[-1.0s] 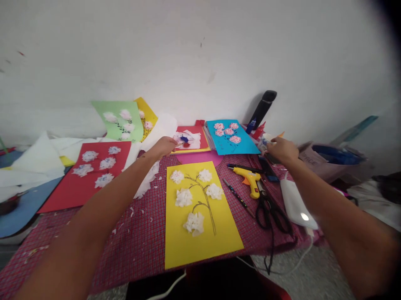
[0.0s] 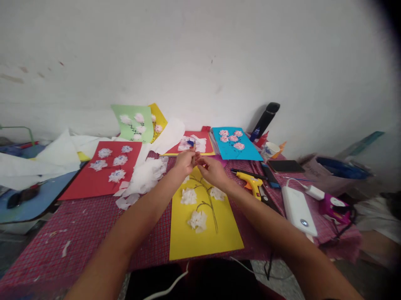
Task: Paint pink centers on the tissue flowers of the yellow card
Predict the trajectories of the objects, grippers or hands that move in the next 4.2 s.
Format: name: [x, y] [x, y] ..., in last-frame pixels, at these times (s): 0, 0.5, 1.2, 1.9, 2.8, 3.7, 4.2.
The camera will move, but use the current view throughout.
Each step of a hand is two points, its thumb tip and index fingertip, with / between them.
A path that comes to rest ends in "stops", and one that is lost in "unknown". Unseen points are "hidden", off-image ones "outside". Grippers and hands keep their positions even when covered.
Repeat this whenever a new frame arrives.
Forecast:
thin paintbrush: [197, 156] [201, 150] [210, 142] [199, 143] stops
left hand: [198, 155]/[195, 150] [207, 154]/[200, 152] [174, 163]/[172, 163] [167, 167]/[167, 166] stops
right hand: [199, 165]/[195, 165] [202, 160]/[205, 166] [214, 147]/[214, 151] [203, 141]/[205, 143] [198, 141]/[196, 146] [200, 144]/[196, 147] [199, 144]/[196, 148]

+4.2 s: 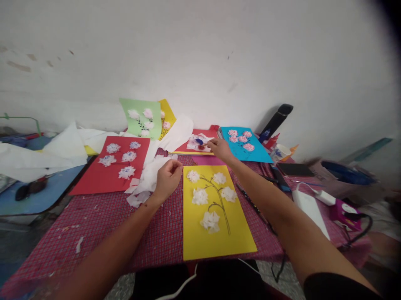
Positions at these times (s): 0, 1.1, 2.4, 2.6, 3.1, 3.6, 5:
left hand: [181, 168]/[181, 167] [182, 168]/[182, 167] [181, 168]/[182, 168] [182, 168]/[182, 168] [182, 168]/[182, 168] [183, 169]/[183, 169] [194, 149]/[195, 150]

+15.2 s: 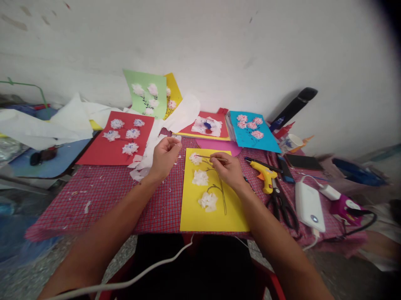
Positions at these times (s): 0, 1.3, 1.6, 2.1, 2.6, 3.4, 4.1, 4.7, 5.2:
thin paintbrush: [209, 157] [219, 150] [218, 127] [217, 126] [225, 135] [208, 153] [210, 152] [209, 153] [206, 150]
right hand: [212, 158]/[209, 159] [222, 149]/[220, 149] [221, 127]/[218, 126] [221, 127]/[218, 126] [229, 133]/[229, 134] [211, 152]/[211, 153] [214, 150]/[215, 152] [213, 151]/[213, 152] [210, 149]/[210, 151]

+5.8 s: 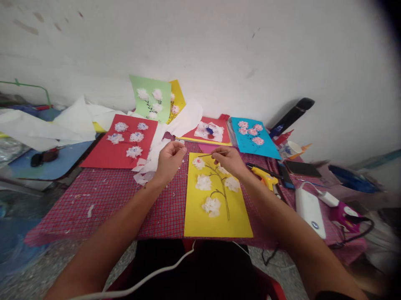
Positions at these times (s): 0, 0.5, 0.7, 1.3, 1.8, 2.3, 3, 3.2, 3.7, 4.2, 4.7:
thin paintbrush: [209, 155] [208, 156] [208, 158] [208, 157] [206, 159] [206, 161] [207, 158] [218, 147] [219, 136] [222, 134] [220, 156]
right hand: [212, 156]/[212, 156] [210, 157]/[209, 158] [210, 157]/[209, 159] [211, 159]/[210, 159] [210, 161]/[207, 161] [210, 163]/[207, 163] [211, 158]/[210, 158] [221, 145]/[220, 146] [221, 136]/[219, 135] [227, 134]/[226, 133] [226, 155]/[226, 154]

